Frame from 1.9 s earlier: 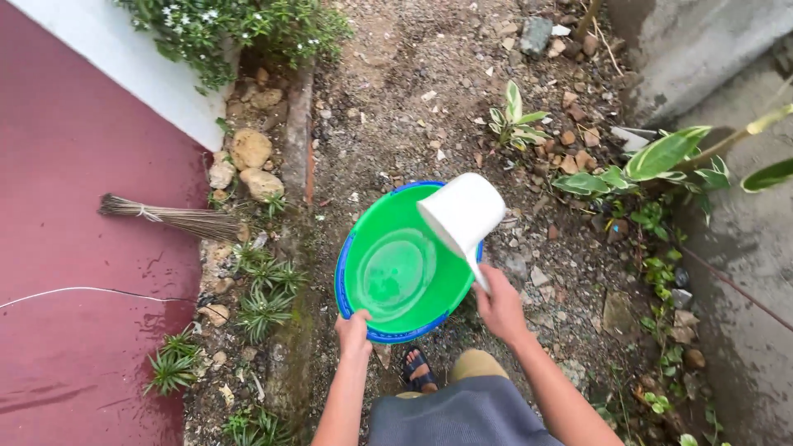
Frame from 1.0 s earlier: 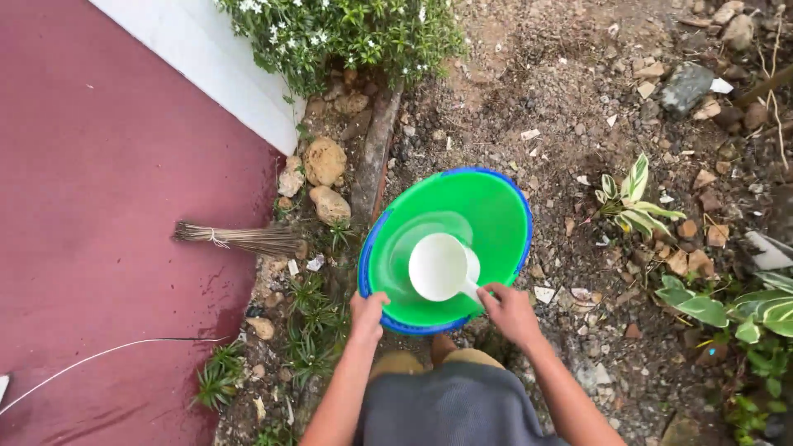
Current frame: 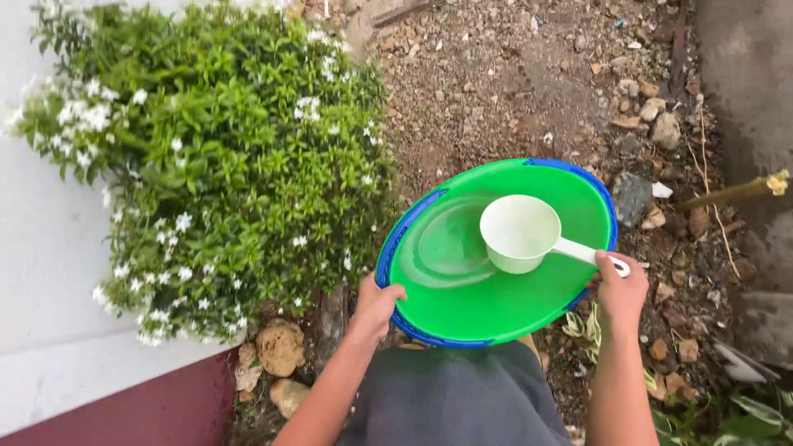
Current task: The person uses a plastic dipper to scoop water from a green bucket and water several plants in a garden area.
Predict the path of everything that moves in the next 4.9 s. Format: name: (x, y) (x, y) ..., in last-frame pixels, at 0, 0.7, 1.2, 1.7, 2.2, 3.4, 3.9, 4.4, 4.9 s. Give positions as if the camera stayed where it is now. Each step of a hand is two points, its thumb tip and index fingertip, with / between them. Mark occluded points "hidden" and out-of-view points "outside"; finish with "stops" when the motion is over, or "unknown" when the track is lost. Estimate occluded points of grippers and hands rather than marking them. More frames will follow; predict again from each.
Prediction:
green plastic basin with blue handles: (496, 253) outside outside outside outside outside outside outside outside
white plastic dipper: (529, 234) (559, 8) outside outside outside outside outside outside outside
left hand: (406, 297)/(405, 278) (471, 27)/(466, 15) outside outside outside outside outside outside outside
right hand: (597, 249)/(610, 253) outside/(630, 0) outside outside outside outside outside outside outside

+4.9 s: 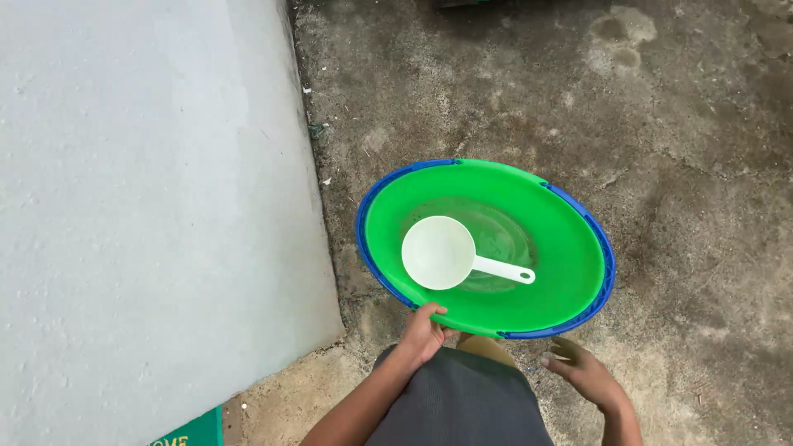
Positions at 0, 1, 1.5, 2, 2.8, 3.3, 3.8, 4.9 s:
green plastic basin with blue handles: (484, 248) (342, 230) (305, 261) (313, 272) (359, 161) (409, 75) (377, 4) outside
white plastic dipper: (447, 255) (316, 251) (278, 281) (285, 290) (335, 171) (386, 83) (367, 15) outside
left hand: (443, 308)/(447, 297) (322, 307)/(335, 293) (287, 341)/(306, 328) (283, 346)/(302, 332) (330, 205)/(338, 203) (372, 99)/(380, 110) (366, 40)/(372, 52) (366, 17)/(364, 27)
right hand: (543, 357)/(551, 339) (370, 313)/(375, 326) (298, 347)/(324, 325) (331, 350)/(367, 328) (409, 192)/(425, 197) (451, 113)/(466, 120) (430, 9)/(440, 12) outside

